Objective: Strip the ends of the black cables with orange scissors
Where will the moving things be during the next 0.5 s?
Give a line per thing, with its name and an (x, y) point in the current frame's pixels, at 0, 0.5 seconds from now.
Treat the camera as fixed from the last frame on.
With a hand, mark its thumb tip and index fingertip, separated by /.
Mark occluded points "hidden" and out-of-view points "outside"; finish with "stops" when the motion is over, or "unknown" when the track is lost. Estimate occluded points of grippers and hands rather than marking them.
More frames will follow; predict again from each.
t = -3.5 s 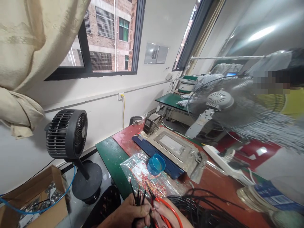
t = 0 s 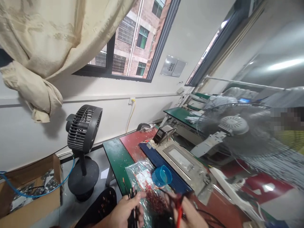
orange-handled scissors: (179, 204) (179, 180)
right hand: (170, 203)/(168, 195) (172, 175)/(173, 181)

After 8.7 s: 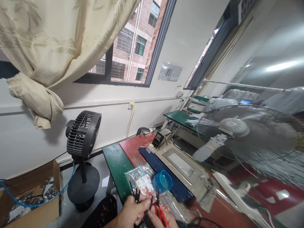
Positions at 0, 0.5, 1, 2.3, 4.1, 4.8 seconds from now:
orange-handled scissors: hidden hidden (174, 209) (164, 209) (157, 213) (162, 208)
bunch of black cables: (138, 203) (138, 205) (141, 212) (140, 206) (135, 198) (140, 205)
left hand: (150, 198)/(151, 205) (144, 195)/(148, 195) (151, 208)/(157, 227) (152, 203)/(151, 212) (148, 197)/(146, 201) (154, 206)/(150, 212)

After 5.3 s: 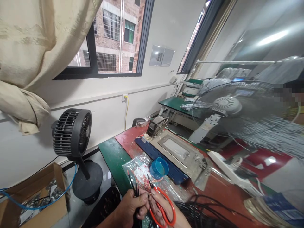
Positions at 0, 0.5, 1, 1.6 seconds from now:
left hand: (148, 193)/(147, 206) (146, 193)/(145, 207) (147, 197)/(143, 213) (146, 199)/(143, 214)
right hand: (151, 188)/(151, 206) (151, 190)/(151, 208) (151, 194)/(153, 209) (149, 193)/(151, 212)

